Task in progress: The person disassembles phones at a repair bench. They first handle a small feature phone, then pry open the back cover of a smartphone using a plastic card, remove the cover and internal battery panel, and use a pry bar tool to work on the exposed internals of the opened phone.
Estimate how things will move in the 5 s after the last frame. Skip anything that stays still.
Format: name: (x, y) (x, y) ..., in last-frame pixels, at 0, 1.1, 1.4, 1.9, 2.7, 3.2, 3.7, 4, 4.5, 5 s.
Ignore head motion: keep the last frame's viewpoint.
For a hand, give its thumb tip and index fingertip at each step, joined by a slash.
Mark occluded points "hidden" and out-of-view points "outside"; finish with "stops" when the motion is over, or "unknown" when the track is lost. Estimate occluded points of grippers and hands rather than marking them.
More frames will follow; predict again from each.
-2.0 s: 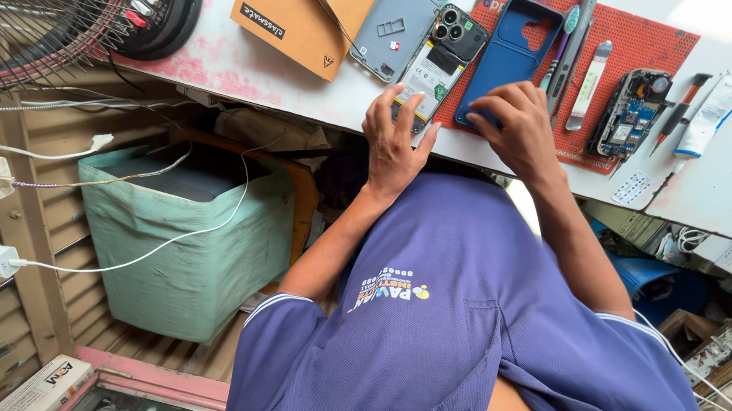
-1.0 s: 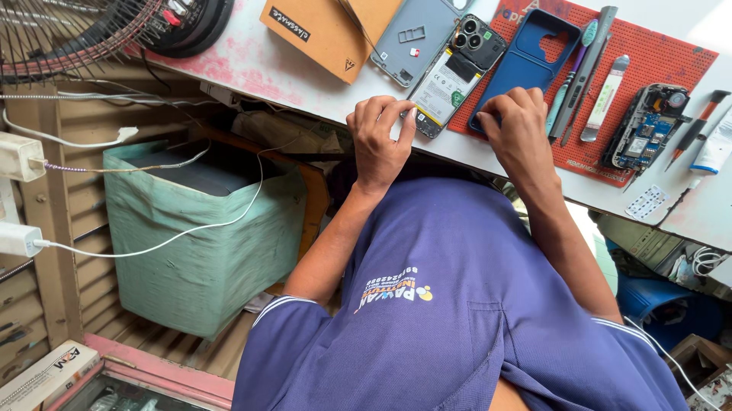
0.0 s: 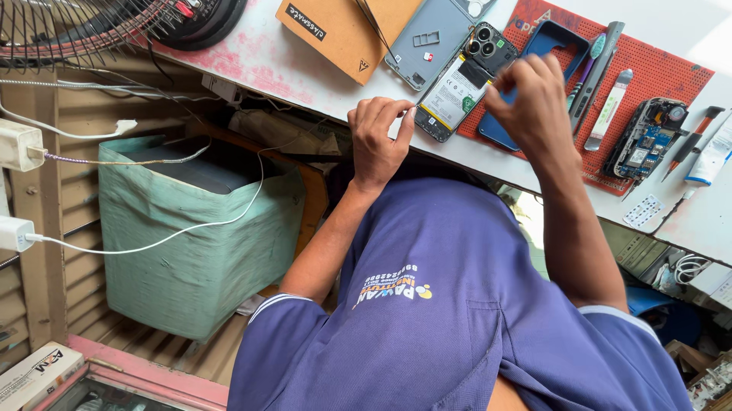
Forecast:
grey electric screwdriver: (595, 80) (595, 80) (595, 80) (595, 80) (595, 80) (591, 90) (568, 117) (522, 121) (591, 41) (566, 35)
left hand: (413, 112)/(411, 106) (452, 123)/(452, 114) (443, 122)/(441, 118) (421, 127)/(417, 124) (431, 146)/(428, 100) (450, 139)/(443, 92) (433, 125)/(430, 95) (443, 137)/(442, 106) stops
right hand: (492, 92)/(507, 94) (479, 130)/(496, 123) (486, 124)/(497, 123) (441, 49)/(448, 49) (582, 137)/(593, 126) (576, 109)/(592, 90) (514, 130)/(540, 119) (491, 131)/(511, 116) (551, 54)/(589, 32) (534, 51)/(561, 34)

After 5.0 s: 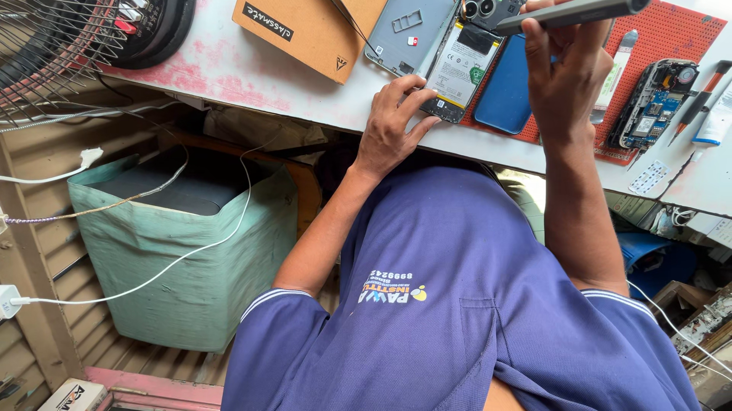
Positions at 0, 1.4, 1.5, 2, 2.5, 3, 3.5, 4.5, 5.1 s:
grey electric screwdriver: (572, 13) (566, 5) (567, 4) outside outside outside outside outside outside
right hand: (530, 23)/(559, 1) (530, 18)/outside (531, 17)/outside outside outside outside outside outside outside

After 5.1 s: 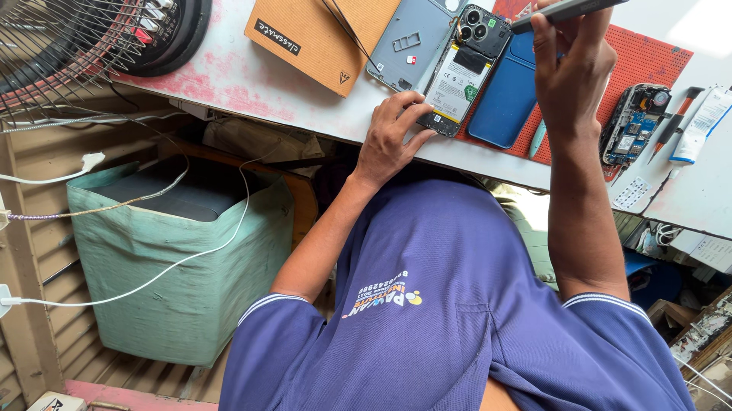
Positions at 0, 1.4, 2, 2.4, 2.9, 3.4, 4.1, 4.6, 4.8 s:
grey electric screwdriver: (572, 8) (585, 6) outside outside (500, 0) outside stops
left hand: (433, 135)/(429, 108) (435, 131)/(427, 94) (433, 132)/(433, 108) (434, 132)/(435, 108) (434, 132)/(435, 108) (435, 133)/(436, 108) (435, 133)/(438, 108) (434, 132)/(435, 107) (431, 130)/(432, 105)
right hand: (542, 23)/(574, 0) (553, 21)/outside (515, 1)/outside (500, 9)/outside (494, 9)/outside (496, 9)/outside (498, 8)/outside stops

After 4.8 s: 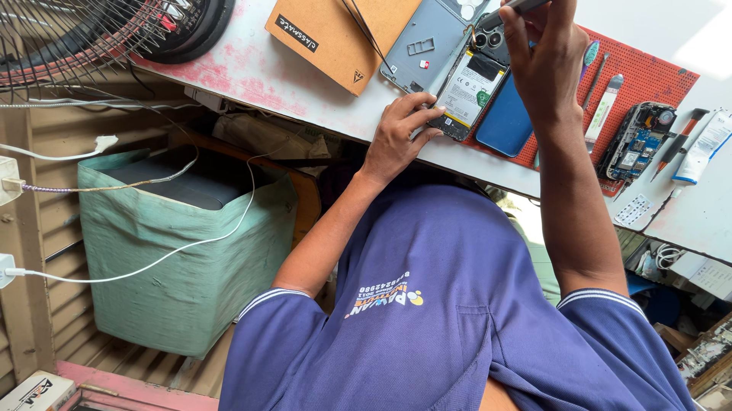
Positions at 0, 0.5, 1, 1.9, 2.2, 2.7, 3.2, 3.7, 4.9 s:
grey electric screwdriver: (517, 6) (583, 2) (657, 165) (653, 166) (645, 166) (643, 97) (643, 45) (615, 11) (620, 7)
left hand: (439, 134)/(442, 110) (445, 114)/(441, 94) (470, 41)/(505, 1) (476, 43)/(494, 19) (474, 43)/(495, 19) (479, 43)/(498, 18) stops
right hand: (510, 16)/outside (552, 7)/outside (626, 156)/(649, 153) (611, 158)/(627, 157) (603, 158)/(619, 158) (588, 94)/(613, 83) (591, 43)/(612, 36) (557, 24)/(588, 8) (570, 19)/(604, 0)

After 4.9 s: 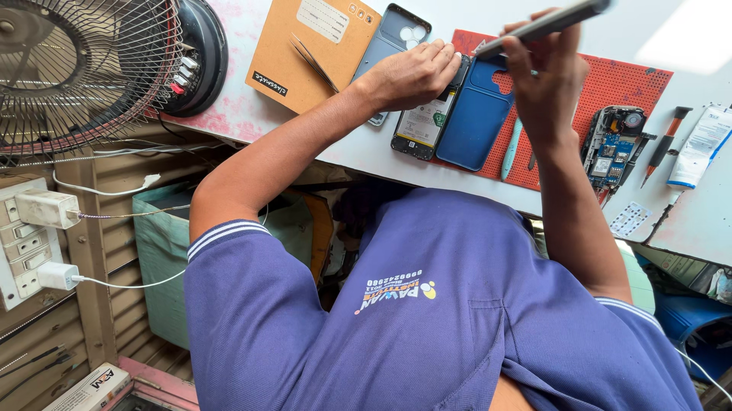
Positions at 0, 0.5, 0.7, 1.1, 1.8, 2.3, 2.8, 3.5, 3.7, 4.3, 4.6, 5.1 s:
grey electric screwdriver: (540, 27) (560, 78) (543, 74) (543, 74) (543, 74) (543, 74) (543, 74) (570, 85) (592, 81) (534, 41) (505, 34) (498, 33)
left hand: (446, 73)/(456, 49) (445, 72)/(462, 59) (446, 74)/(455, 65) (449, 79)/(453, 66) (438, 96)/(446, 46) (441, 99)/(444, 44) (435, 97)/(450, 53) (439, 95)/(450, 54) (439, 96)/(451, 56) (440, 89)/(451, 56) (443, 95)/(456, 47) (443, 94)/(463, 44)
right hand: (514, 41)/(539, 20) (550, 90)/(574, 72) (525, 81)/(537, 72) (465, 90)/(460, 85) (464, 89)/(469, 93) (467, 91)/(471, 98) (501, 106)/(506, 100) (571, 127)/(566, 110) (578, 137)/(576, 95) (500, 58)/(519, 46) (475, 49)/(494, 28) (468, 46)/(484, 30)

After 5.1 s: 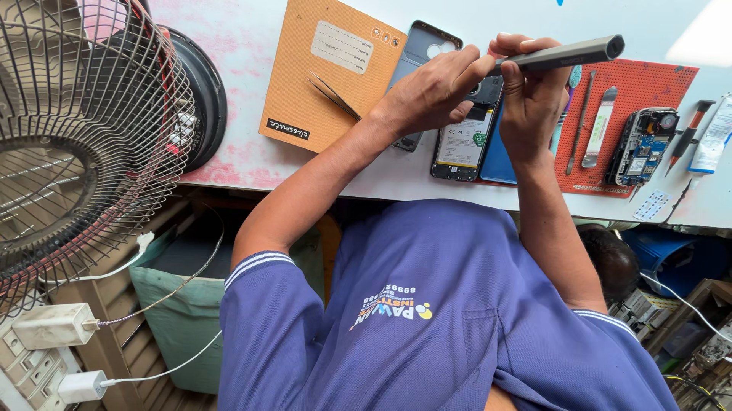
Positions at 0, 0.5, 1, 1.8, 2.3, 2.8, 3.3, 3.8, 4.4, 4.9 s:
grey electric screwdriver: (555, 58) (545, 59) (547, 58) (588, 65) (537, 71) (536, 80) (536, 82) (548, 80) (491, 90) (394, 139)
black inner phone panel with camera lenses: (484, 89) (483, 90) (483, 89) (482, 86) (480, 87) (477, 89) (476, 92) (476, 89) (448, 97) (414, 102)
left hand: (461, 103)/(492, 57) (463, 102)/(486, 64) (467, 104)/(488, 61) (470, 104)/(482, 57) (468, 105)/(476, 59) (468, 108)/(469, 63) (467, 115)/(460, 67) (466, 112)/(454, 58) (389, 96)/(388, 88) (327, 121)/(323, 112)
right hand: (505, 63)/(524, 47) (497, 65)/(515, 50) (499, 64)/(516, 49) (538, 65)/(562, 48) (505, 98)/(523, 92) (497, 101)/(518, 98) (498, 104)/(517, 102) (501, 103)/(526, 103) (471, 112)/(488, 109) (420, 140)/(418, 130)

